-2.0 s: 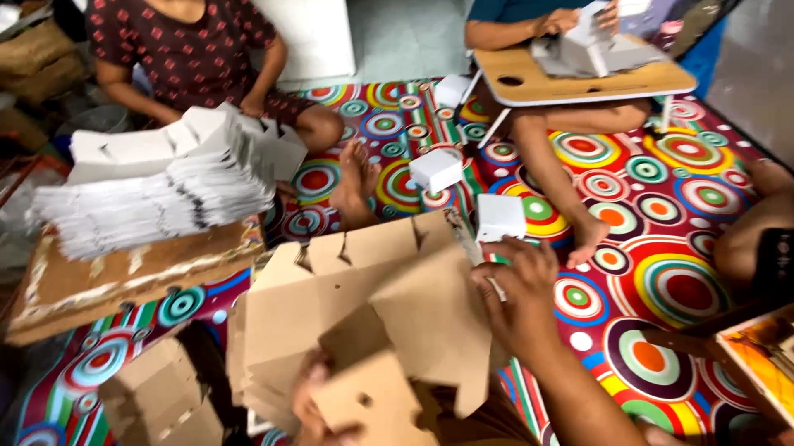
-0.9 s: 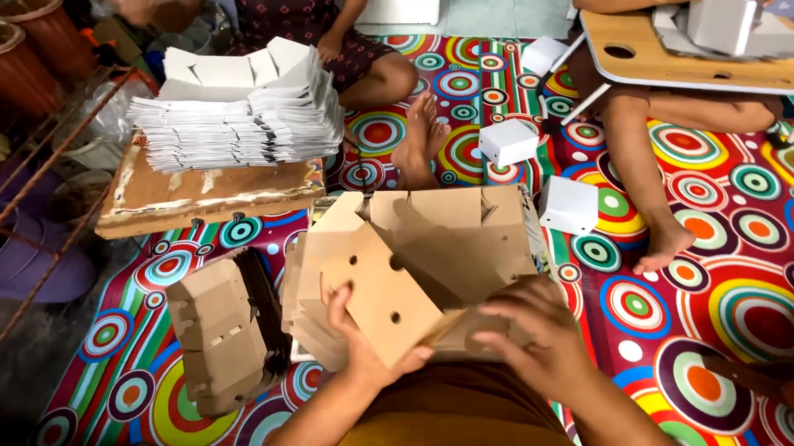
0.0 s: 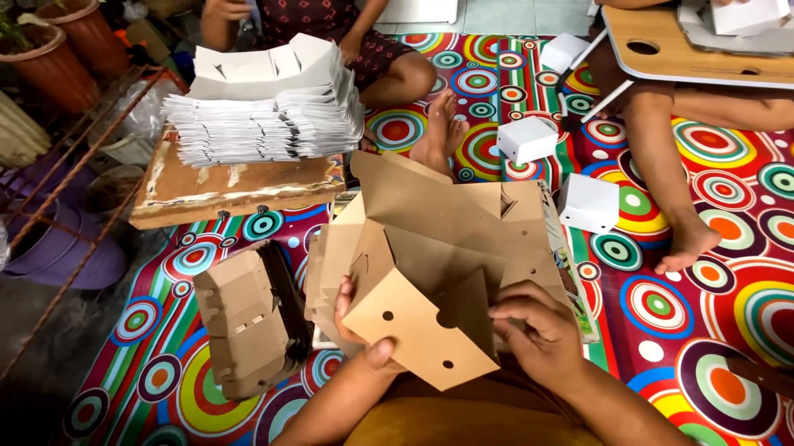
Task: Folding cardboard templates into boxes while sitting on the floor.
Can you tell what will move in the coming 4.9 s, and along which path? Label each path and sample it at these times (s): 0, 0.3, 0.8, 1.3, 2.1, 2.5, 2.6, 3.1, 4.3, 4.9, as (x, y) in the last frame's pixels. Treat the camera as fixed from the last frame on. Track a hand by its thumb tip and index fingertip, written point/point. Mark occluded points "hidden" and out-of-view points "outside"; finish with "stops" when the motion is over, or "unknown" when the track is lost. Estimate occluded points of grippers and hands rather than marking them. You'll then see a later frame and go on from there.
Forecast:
brown cardboard box template: (416, 279) (409, 284) (412, 274) (413, 279) (408, 264) (416, 263) (417, 262) (414, 260) (429, 266) (419, 269)
left hand: (387, 344)/(378, 345) (411, 327)/(387, 333) (449, 351)/(449, 354) (391, 355)/(393, 328) (436, 310)/(441, 298) (440, 310)/(442, 301) (441, 309)/(442, 301) (423, 306)/(425, 306) (425, 333)/(425, 323) (357, 298)/(351, 275)
right hand: (495, 319)/(490, 310) (527, 306)/(520, 296) (455, 318)/(464, 278) (482, 333)/(461, 346) (482, 323)/(477, 310) (480, 317)/(458, 303) (478, 320)/(457, 309) (514, 299)/(509, 304) (511, 339)/(514, 302) (514, 341)/(517, 305)

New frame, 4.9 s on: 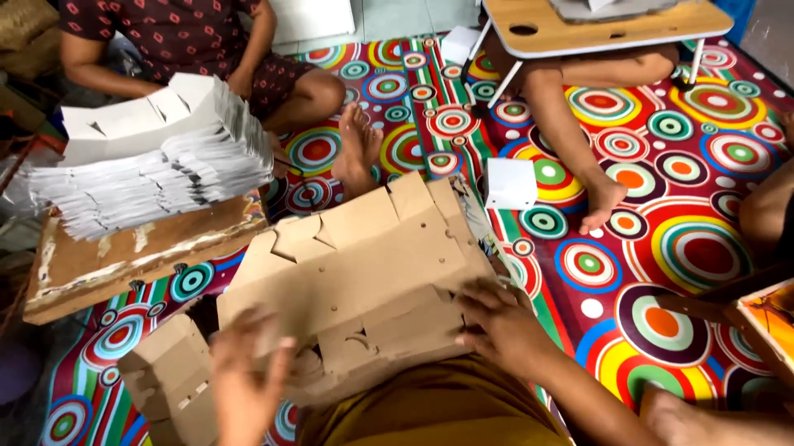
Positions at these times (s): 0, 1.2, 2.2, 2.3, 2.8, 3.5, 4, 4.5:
brown cardboard box template: (354, 291) (367, 283) (367, 283) (367, 283) (367, 283) (367, 283) hidden hidden
brown cardboard box template: hidden (556, 251) (602, 265) (597, 258) (449, 232) (380, 285) (332, 293) (329, 287)
left hand: (287, 342)/(277, 320) (292, 337)/(265, 306) (326, 346)/(312, 314) (325, 346)/(310, 312) (416, 353)/(328, 263) (351, 340)/(336, 310) (265, 322)/(262, 314) (233, 342)/(170, 310)
right hand: (460, 340)/(456, 303) (525, 291)/(554, 251) (614, 283)/(619, 290) (619, 281)/(617, 283) (515, 265)/(507, 264) (461, 284)/(460, 273) (443, 313)/(436, 289) (427, 317)/(419, 290)

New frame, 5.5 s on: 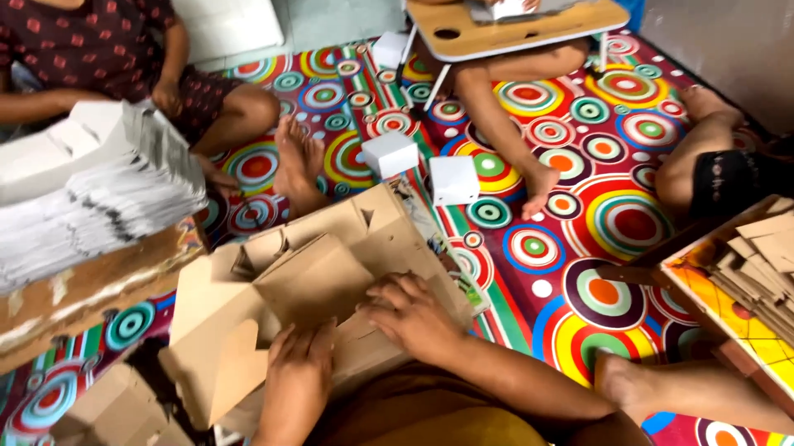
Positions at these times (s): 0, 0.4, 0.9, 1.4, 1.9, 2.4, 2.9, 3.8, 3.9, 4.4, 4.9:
brown cardboard box template: (292, 316) (298, 298) (293, 307) (298, 295) (303, 298) (300, 297) (295, 293) (328, 288) (325, 292) (328, 286) (334, 278)
left hand: (325, 350)/(333, 317) (323, 352)/(340, 326) (319, 348)/(335, 318) (323, 341)/(337, 327) (317, 353)/(331, 340) (319, 347)/(328, 348) (299, 348)/(298, 355) (313, 219)/(318, 216) (314, 227)/(312, 229) (268, 231)/(270, 228) (321, 236)/(330, 236)
right hand: (375, 319)/(359, 308) (366, 316)/(365, 310) (406, 273)/(401, 272) (368, 317)/(357, 314) (372, 323)/(357, 318) (371, 331)/(359, 327) (407, 294)/(403, 298) (331, 221)/(334, 224) (336, 219)/(333, 224) (370, 203)/(363, 201) (387, 173)/(389, 174)

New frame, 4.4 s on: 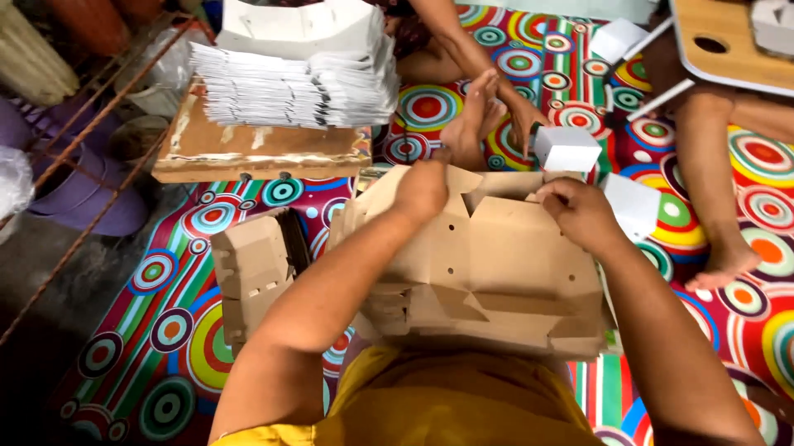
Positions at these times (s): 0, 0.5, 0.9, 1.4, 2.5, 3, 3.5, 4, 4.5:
brown cardboard box template: (478, 254) (473, 244) (476, 252) (395, 263) stops
brown cardboard box template: hidden hidden (675, 324) (675, 324) (710, 252) (530, 260) (505, 250) (482, 247) (498, 247)
left hand: (443, 178)/(442, 176) (480, 204)/(487, 208) (454, 273)/(455, 223) (441, 303)/(438, 243) (534, 353)/(503, 240) (422, 274)/(446, 256) (417, 259)/(440, 246) (417, 292)/(430, 260) (417, 294)/(437, 262)
right hand: (545, 197)/(538, 191) (573, 175)/(572, 177) (535, 256)/(536, 228) (727, 193)/outside (734, 313)/(722, 317) (659, 282)/(673, 265) (553, 316)/(541, 318) (521, 328)/(532, 297) (520, 320)/(537, 291)

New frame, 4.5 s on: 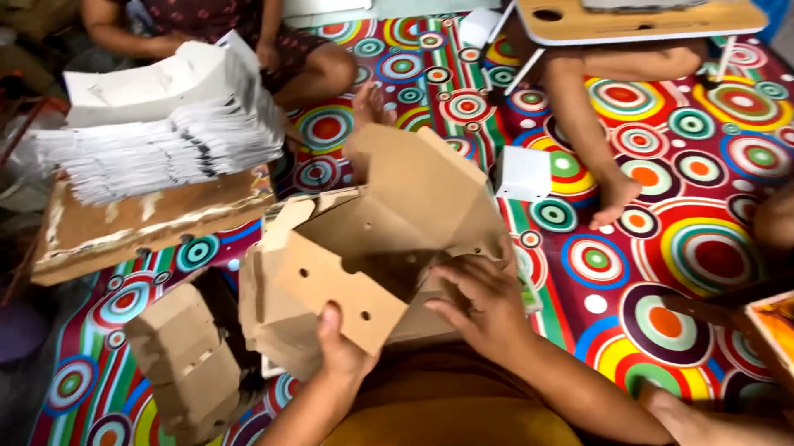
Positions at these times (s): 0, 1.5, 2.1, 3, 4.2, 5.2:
brown cardboard box template: (391, 242) (378, 246) (367, 252) (378, 268) stops
left hand: (332, 311)/(350, 272) (421, 359)/(355, 333) (398, 309)/(393, 270) (391, 323)/(384, 300) (234, 282)/(207, 267) (309, 267)/(283, 226)
right hand: (427, 304)/(435, 272) (408, 272)/(395, 266) (422, 287)/(403, 281) (488, 267)/(488, 272) (518, 234)/(516, 216) (460, 215)/(466, 165)

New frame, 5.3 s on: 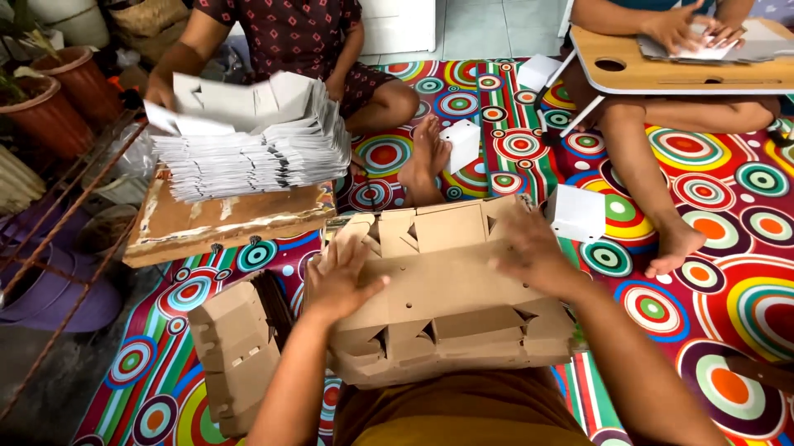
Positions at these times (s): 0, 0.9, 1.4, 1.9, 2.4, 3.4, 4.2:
brown cardboard box template: hidden (586, 265) (578, 261) (628, 240) (433, 269) (439, 285) (455, 306)
left hand: (386, 280)/(370, 242) (386, 287)/(367, 249) (386, 287)/(366, 250) (375, 274)/(347, 237) (465, 334)/(362, 265) (401, 297)/(399, 263) (407, 338)/(386, 260)
right hand: (494, 261)/(500, 217) (565, 285)/(596, 251) (565, 279)/(606, 270) (620, 262)/(680, 259) (454, 337)/(503, 275) (500, 321)/(498, 308) (546, 298)/(539, 298)

